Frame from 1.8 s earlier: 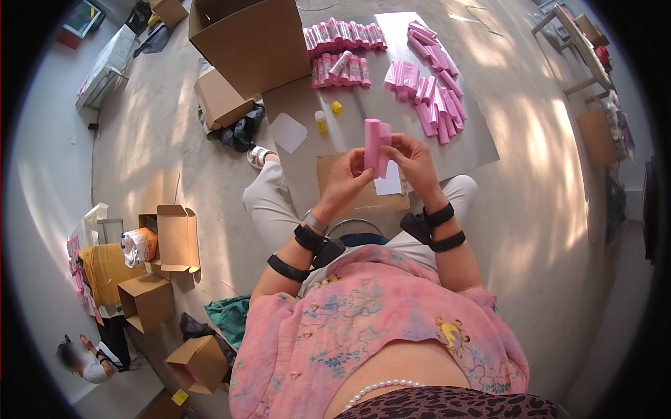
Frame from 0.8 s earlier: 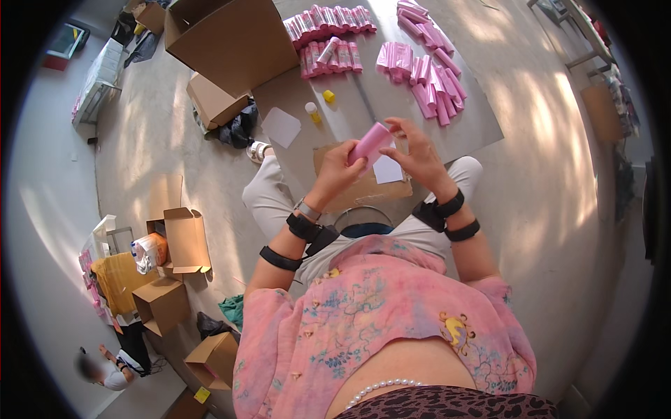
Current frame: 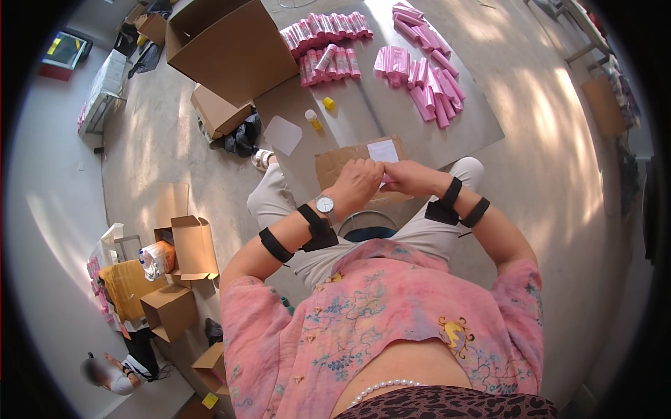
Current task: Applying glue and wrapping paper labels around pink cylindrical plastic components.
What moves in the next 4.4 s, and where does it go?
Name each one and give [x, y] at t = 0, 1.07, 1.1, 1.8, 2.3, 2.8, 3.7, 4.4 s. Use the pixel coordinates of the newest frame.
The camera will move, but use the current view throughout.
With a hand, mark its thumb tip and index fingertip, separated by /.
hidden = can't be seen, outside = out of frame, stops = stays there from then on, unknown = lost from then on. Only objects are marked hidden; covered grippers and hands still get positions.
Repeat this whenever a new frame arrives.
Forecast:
pink plastic roll: [384, 178] [383, 197] [383, 197] [391, 189] [399, 167] [398, 164] [387, 193] [383, 198]
left hand: [378, 185]/[375, 170] [376, 200]/[370, 196] [376, 200]/[370, 196] [379, 184]/[377, 182] [326, 70]/[320, 63] [323, 65]/[314, 59] [377, 193]/[376, 185] [374, 202]/[372, 199]
right hand: [381, 188]/[384, 177] [383, 206]/[388, 199] [383, 208]/[387, 201] [380, 200]/[396, 203] [390, 175]/[397, 183] [389, 171]/[395, 179] [381, 200]/[385, 194] [387, 210]/[387, 203]

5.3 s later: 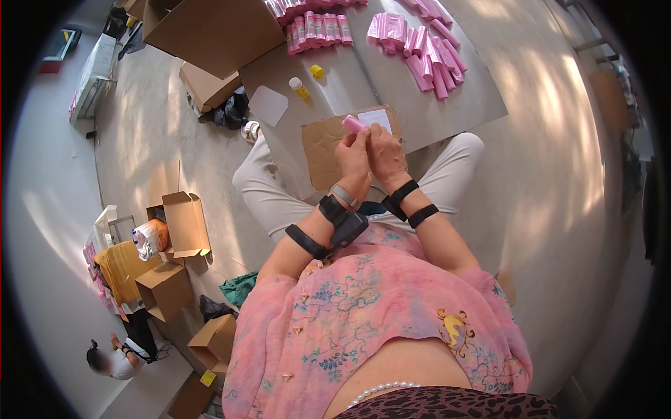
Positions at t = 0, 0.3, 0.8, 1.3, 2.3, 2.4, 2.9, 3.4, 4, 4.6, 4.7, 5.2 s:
pink plastic roll: [359, 128] [361, 137] [377, 142] [379, 132] [377, 120] [377, 122] [371, 147] [379, 146] [378, 144] [381, 138] stops
left hand: [365, 128]/[364, 129] [361, 132]/[361, 130] [376, 148]/[373, 140] [380, 134]/[362, 120] [368, 109]/[366, 107] [365, 110]/[365, 107] [384, 130]/[383, 130] [380, 160]/[371, 144] [375, 150]/[371, 141] [374, 143]/[373, 136] [374, 143]/[374, 137] [375, 144]/[374, 142]
right hand: [364, 135]/[371, 135] [370, 150]/[376, 128] [389, 142]/[388, 137] [396, 135]/[389, 134] [394, 135]/[391, 129] [391, 138]/[386, 134] [391, 132]/[387, 121] [392, 142]/[389, 138] [392, 146]/[393, 136] [396, 140]/[395, 131] [396, 141]/[396, 131] [390, 139]/[389, 132]

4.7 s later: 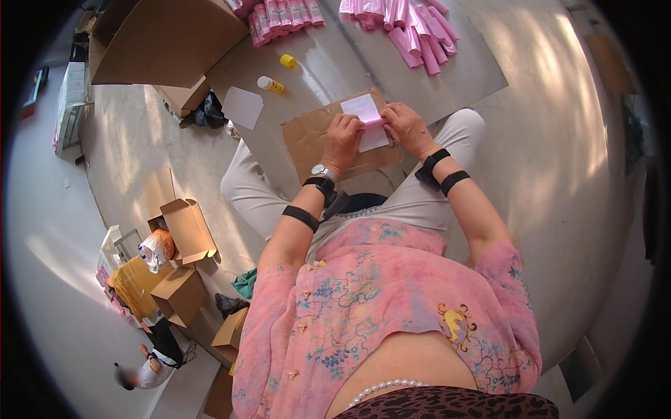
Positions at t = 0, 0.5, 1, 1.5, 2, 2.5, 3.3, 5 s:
left hand: [363, 131]/[362, 125] [364, 132]/[363, 130] [365, 148]/[365, 139] [363, 149]/[364, 142] [368, 143]/[367, 138] [360, 130]/[356, 128] [357, 125]/[349, 123] [358, 129]/[348, 130]
right hand: [387, 125]/[386, 116] [379, 125]/[378, 118] [380, 124]/[378, 121] [378, 125]/[377, 121] [380, 125]/[378, 121] [389, 125]/[377, 119] [372, 121]/[369, 114] [371, 121]/[368, 115]

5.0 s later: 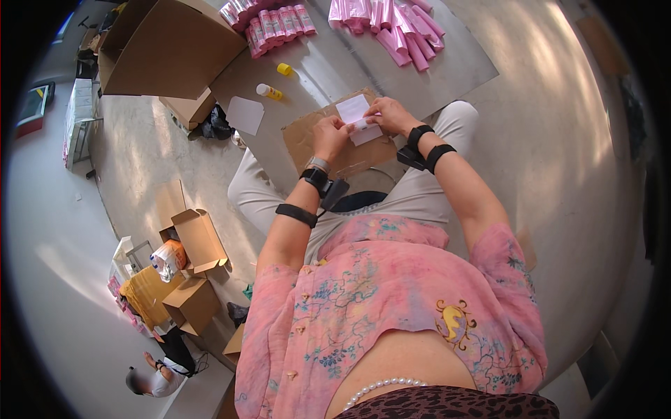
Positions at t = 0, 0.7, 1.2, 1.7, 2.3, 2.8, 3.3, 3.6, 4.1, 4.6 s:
pink plastic roll: [360, 125] [370, 121] [369, 120] [356, 101] [280, 85] [316, 107] [338, 120] [338, 122] [339, 125] [277, 62]
paper label with pink print and white back: [358, 115] [360, 113] [358, 111] [362, 105] [292, 77] [331, 105] [356, 121] [356, 124] [357, 128] [274, 72]
left hand: [356, 130]/[347, 131] [365, 134]/[366, 121] [371, 131]/[369, 123] [355, 109]/[355, 103] [279, 86]/[283, 77] [314, 108]/[322, 91] [332, 117]/[346, 106] [330, 117]/[346, 109] [331, 121]/[348, 112] [290, 74]/[269, 54]
right hand: [369, 121]/[366, 116] [389, 104]/[385, 97] [383, 147]/[374, 132] [379, 143]/[371, 127] [345, 112]/[337, 99] [322, 77]/[300, 52] [337, 73]/[324, 65] [342, 80]/[328, 69] [353, 73]/[328, 68] [311, 80]/[304, 48]

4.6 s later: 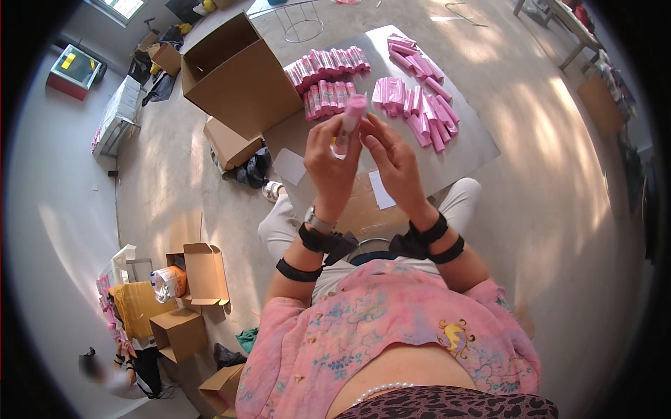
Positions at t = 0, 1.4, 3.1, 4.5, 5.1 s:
pink plastic roll: [349, 124] [404, 128] [407, 128] [408, 133] [417, 131]
paper label with pink print and white back: [346, 130] [399, 116] [402, 118] [406, 122] [410, 120]
left hand: [355, 134]/[345, 117] [402, 151]/[404, 122] [406, 146]/[414, 124] [407, 152]/[417, 126] [411, 144]/[423, 126]
right hand: [370, 141]/[367, 118] [408, 141]/[407, 121] [415, 142]/[416, 117] [416, 145]/[420, 122] [421, 144]/[427, 118]

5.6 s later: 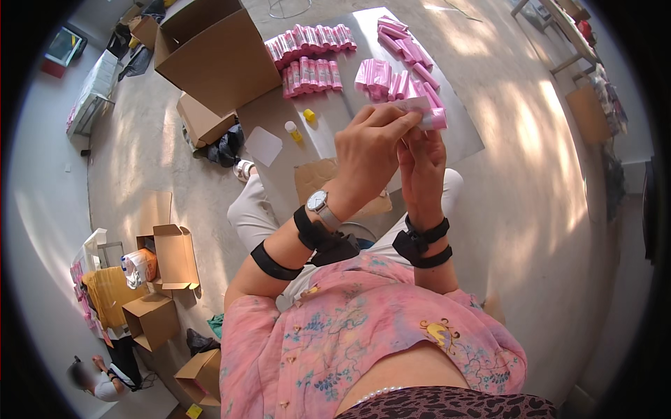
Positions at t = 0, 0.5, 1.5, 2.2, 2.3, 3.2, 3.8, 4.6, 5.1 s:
paper label with pink print and white back: [408, 108] [416, 111] [420, 113] [427, 112] [428, 112] [423, 116] [420, 121] [416, 121] [409, 116]
left hand: [403, 134]/[416, 118] [401, 128]/[422, 116] [412, 129]/[425, 118] [414, 128]/[434, 118] [414, 129]/[435, 118] [406, 127]/[425, 119] [406, 127]/[424, 116] [405, 124]/[418, 113] [401, 124]/[409, 100]
right hand: [414, 134]/[418, 113] [416, 134]/[417, 118] [418, 131]/[420, 116] [421, 132]/[424, 114] [421, 133]/[423, 116] [418, 132]/[418, 118] [418, 124]/[414, 114] [414, 120]/[409, 113] [405, 119]/[402, 114]

